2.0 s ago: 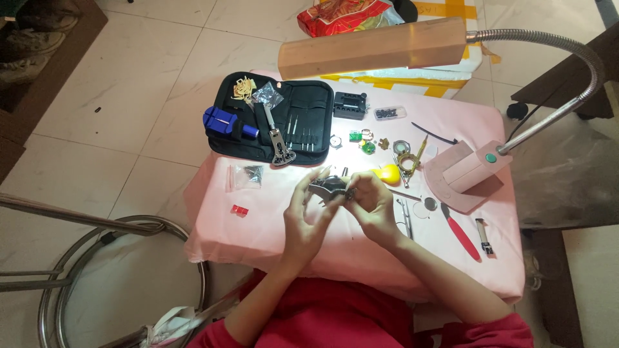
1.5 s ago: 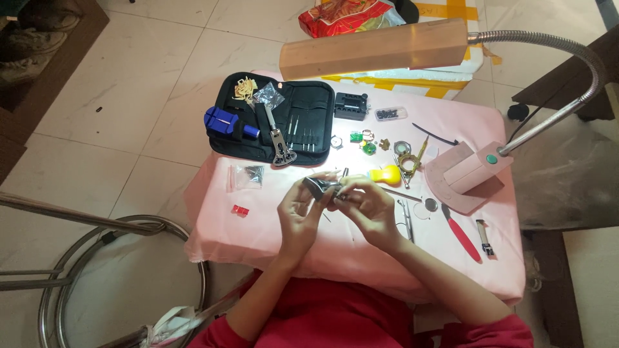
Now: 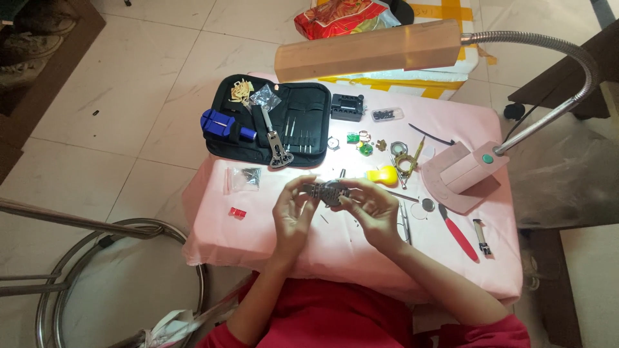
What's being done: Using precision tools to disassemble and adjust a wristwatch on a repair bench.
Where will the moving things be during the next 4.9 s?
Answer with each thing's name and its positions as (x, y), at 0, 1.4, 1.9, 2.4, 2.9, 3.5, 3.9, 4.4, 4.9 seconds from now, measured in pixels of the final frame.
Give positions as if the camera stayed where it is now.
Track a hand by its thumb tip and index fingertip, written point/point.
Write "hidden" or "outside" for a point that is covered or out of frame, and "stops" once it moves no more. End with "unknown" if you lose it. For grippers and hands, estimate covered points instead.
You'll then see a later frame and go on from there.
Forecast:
silver metal-band wristwatch: (328, 192) (317, 204) (314, 204) (316, 197) (316, 200) (307, 205) (312, 201) (306, 218) (306, 222)
left hand: (314, 198)/(311, 176) (314, 218)/(316, 207) (324, 209)/(319, 202) (325, 197)/(308, 198) (317, 200)/(314, 195) (297, 203)/(282, 192) (311, 212)/(306, 197) (309, 247)/(305, 208) (310, 248)/(307, 212)
right hand: (341, 198)/(342, 175) (334, 203)/(329, 190) (328, 211)/(329, 196) (332, 204)/(336, 190) (324, 212)/(334, 195) (312, 217)/(313, 206) (316, 218)/(320, 201) (315, 220)/(314, 206) (307, 212)/(313, 192)

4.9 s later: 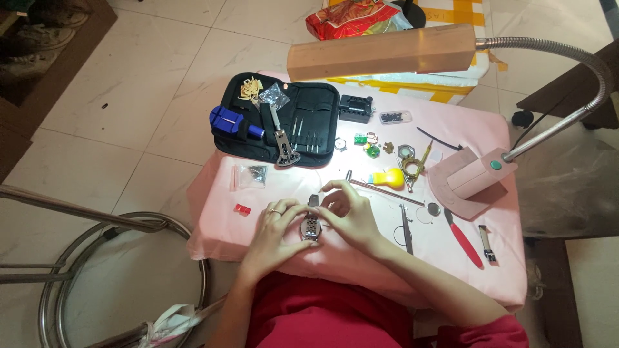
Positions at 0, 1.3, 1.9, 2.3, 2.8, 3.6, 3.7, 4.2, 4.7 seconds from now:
left hand: (315, 247)/(313, 211) (309, 240)/(301, 195) (317, 233)/(294, 182) (318, 231)/(302, 198) (321, 226)/(302, 194) (318, 236)/(314, 206) stops
right hand: (313, 211)/(320, 192) (332, 200)/(327, 189) (316, 225)/(313, 200) (320, 219)/(317, 212) (326, 206)/(314, 196) (324, 211)/(319, 209) (325, 212)/(320, 209) (324, 223)/(318, 216) (323, 222)/(321, 216)

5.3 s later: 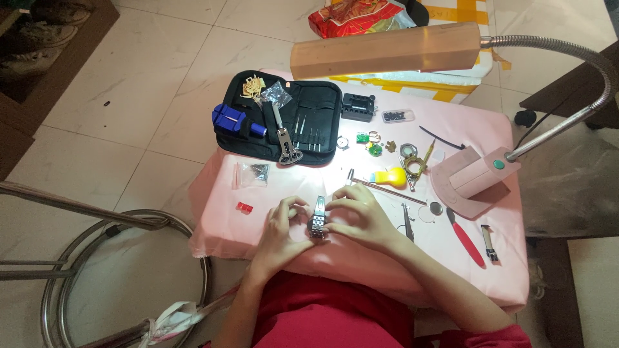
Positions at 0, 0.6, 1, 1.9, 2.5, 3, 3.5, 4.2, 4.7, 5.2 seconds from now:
small watchmaker's hammer: (384, 189) (384, 189) (384, 189) (384, 189) (384, 189) (381, 189) (376, 205) (359, 235) (359, 235) (359, 241)
left hand: (312, 241)/(307, 202) (317, 243)/(316, 210) (320, 242)/(317, 216) (323, 244)/(319, 210) (327, 244)/(318, 208) (326, 243)/(319, 213) (328, 249)/(317, 212) (323, 244)/(316, 226) stops
right hand: (324, 227)/(325, 211) (324, 228)/(323, 211) (329, 230)/(325, 224) (417, 208)/(424, 198) (449, 235)/(464, 221) (394, 194)/(393, 187) (396, 217)/(392, 222) (378, 248)/(377, 245) (378, 248)/(376, 246) (376, 254)/(375, 249)

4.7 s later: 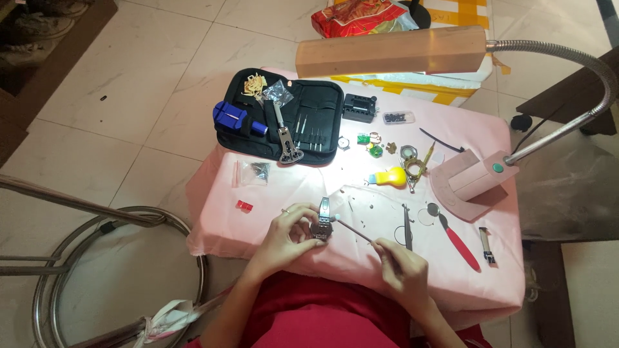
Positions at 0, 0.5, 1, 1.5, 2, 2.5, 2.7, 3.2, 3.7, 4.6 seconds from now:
small watchmaker's hammer: (361, 235) (361, 241) (357, 241) (355, 240) (358, 244) (351, 243) (351, 247) (354, 241) (355, 248) (355, 239)
left hand: (323, 244)/(318, 227) (323, 241)/(317, 226) (323, 239)/(317, 212) (319, 239)/(325, 208) stops
right hand: (379, 249)/(377, 246) (377, 254)/(376, 250) (369, 254)/(369, 247) (370, 252)/(370, 245) (376, 255)/(372, 247) (366, 253)/(363, 246) (366, 256)/(364, 251) (367, 253)/(368, 246) (374, 259)/(369, 254) (373, 252)/(371, 248)

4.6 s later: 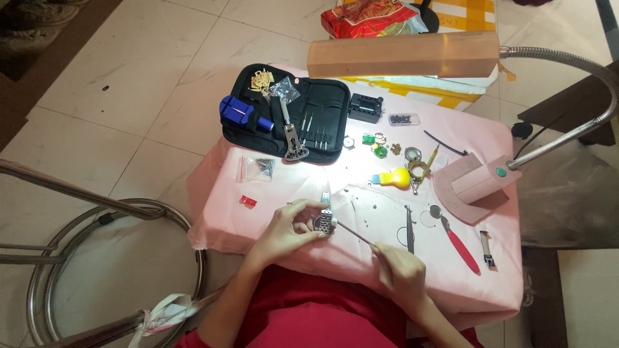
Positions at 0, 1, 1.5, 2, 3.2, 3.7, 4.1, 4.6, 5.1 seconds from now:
small watchmaker's hammer: (361, 238) (365, 240) (382, 232) (355, 240) (369, 237) (367, 241) (366, 236) (371, 235) (365, 235)
left hand: (325, 235)/(328, 208) (325, 237)/(328, 207) (327, 239)/(327, 206) (345, 237)/(325, 207) (332, 239)/(349, 206) stops
right hand: (377, 251)/(375, 247) (383, 253)/(378, 252) (399, 250)/(389, 249) (370, 251)/(365, 247) (388, 263)/(378, 243) (388, 264)/(375, 243) (398, 267)/(380, 242) (401, 265)/(385, 240) (398, 267)/(377, 240)

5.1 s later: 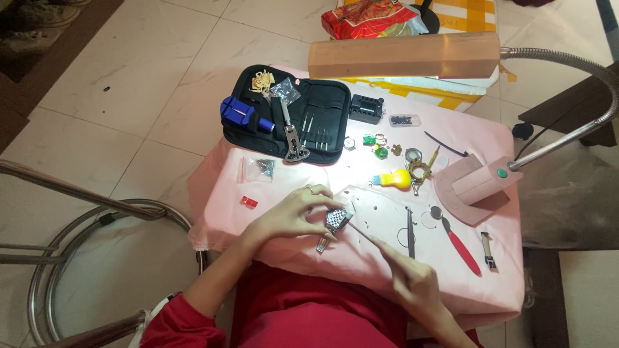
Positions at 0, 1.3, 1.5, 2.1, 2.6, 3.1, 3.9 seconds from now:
right hand: (398, 268)/(377, 241) (399, 258)/(381, 243) (396, 257)/(376, 244) (395, 254)/(386, 241) (401, 257)/(389, 246) (389, 261)/(378, 245) (402, 262)/(390, 246)

